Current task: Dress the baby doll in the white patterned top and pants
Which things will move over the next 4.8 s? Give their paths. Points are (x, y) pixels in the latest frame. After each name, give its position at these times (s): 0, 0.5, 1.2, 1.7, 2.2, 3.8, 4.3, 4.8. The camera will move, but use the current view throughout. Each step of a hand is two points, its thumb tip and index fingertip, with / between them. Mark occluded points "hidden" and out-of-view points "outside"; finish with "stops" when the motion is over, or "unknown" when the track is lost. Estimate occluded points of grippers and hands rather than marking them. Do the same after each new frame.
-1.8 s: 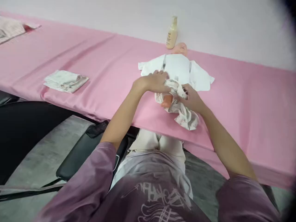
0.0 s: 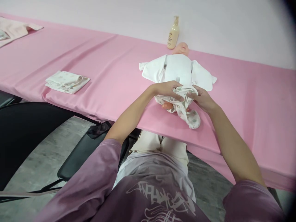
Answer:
left hand: (182, 102)/(182, 97) (186, 98)/(183, 96) (184, 97)/(183, 96) (180, 101)/(186, 95) (178, 101)/(188, 93) (183, 96)/(189, 88) (182, 98)/(187, 92) (179, 104)/(183, 99)
right hand: (187, 94)/(185, 92) (188, 100)/(183, 95) (188, 98)/(182, 91) (187, 94)/(182, 89) (186, 108)/(180, 97) (183, 112)/(177, 101) (187, 102)/(179, 96) (189, 95)/(181, 93)

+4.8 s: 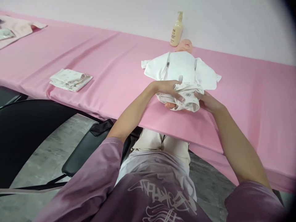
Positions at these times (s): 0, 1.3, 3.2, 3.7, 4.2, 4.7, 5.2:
white patterned baby pants: (184, 97) (183, 98) (184, 98) (184, 99) (186, 104) (188, 106) (187, 101)
left hand: (181, 103)/(186, 98) (183, 102)/(183, 100) (181, 98)/(190, 95) (183, 98)/(188, 95) (179, 107)/(186, 97) (182, 108)/(187, 98) (186, 104)/(188, 91)
right hand: (192, 93)/(183, 92) (191, 97)/(184, 97) (187, 97)/(184, 91) (186, 98)/(190, 96) (193, 109)/(196, 109) (196, 106)/(196, 107) (190, 105)/(191, 98)

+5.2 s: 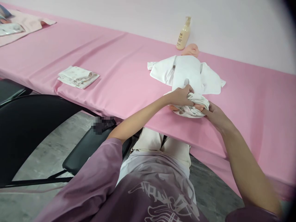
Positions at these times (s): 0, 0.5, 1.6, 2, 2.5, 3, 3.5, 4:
white patterned baby pants: (192, 104) (192, 101) (191, 100) (186, 98) (184, 97) (184, 98) (187, 86) (184, 89)
left hand: (191, 107)/(192, 94) (193, 106)/(194, 93) (187, 100)/(191, 93) (186, 82)/(181, 86) (178, 84)/(173, 84) (180, 82)/(176, 84) (183, 67)/(180, 66) (180, 67)/(175, 76)
right hand: (195, 108)/(195, 102) (196, 105)/(200, 100) (197, 106)/(201, 98) (202, 91)/(201, 92) (197, 88)/(198, 91) (201, 83)/(198, 90) (200, 68)/(204, 73) (199, 71)/(198, 81)

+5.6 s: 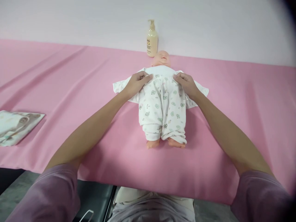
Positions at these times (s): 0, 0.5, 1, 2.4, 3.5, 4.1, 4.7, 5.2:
right hand: (172, 73)/(179, 83) (169, 66)/(175, 77) (171, 66)/(175, 78) (170, 88)/(173, 81) (176, 85)/(175, 85) (171, 86)/(173, 81) (177, 81)/(175, 81) (177, 82)/(177, 81)

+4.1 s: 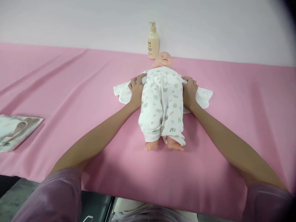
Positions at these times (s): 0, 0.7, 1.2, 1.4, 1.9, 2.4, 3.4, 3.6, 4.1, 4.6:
white patterned baby pants: (162, 105) (161, 105) (161, 106) (161, 105) (162, 104) (162, 104) (163, 108) (163, 108) (162, 115) (163, 108)
left hand: (155, 87)/(152, 79) (149, 80)/(146, 81) (144, 81)/(144, 78) (146, 79)/(143, 77) (148, 78)/(144, 74) (147, 142)/(141, 135) (142, 145)/(140, 146) (143, 146)/(139, 150) (147, 158)/(141, 145) (166, 142)/(167, 136)
right hand: (173, 88)/(175, 84) (179, 84)/(177, 83) (179, 84)/(179, 84) (178, 90)/(179, 87) (180, 82)/(183, 79) (166, 142)/(164, 139) (164, 139)/(161, 137) (163, 141)/(161, 137) (170, 151)/(171, 143) (183, 145)/(192, 145)

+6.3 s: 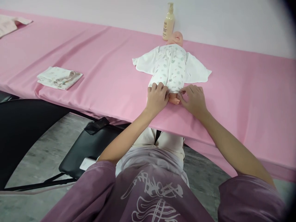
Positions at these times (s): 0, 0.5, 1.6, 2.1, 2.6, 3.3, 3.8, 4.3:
left hand: (166, 94)/(167, 94) (163, 96)/(165, 94) (169, 101)/(170, 101) (165, 104)/(170, 100) (168, 105)/(170, 99) (161, 107)/(167, 102) (158, 101)/(163, 101) (147, 103)/(146, 98)
right hand: (180, 94)/(181, 94) (179, 97)/(181, 96) (180, 104)/(180, 100) (182, 106)/(183, 101) (183, 108)/(183, 103) (179, 107)/(177, 104) (173, 111)/(169, 107) (163, 106)/(167, 102)

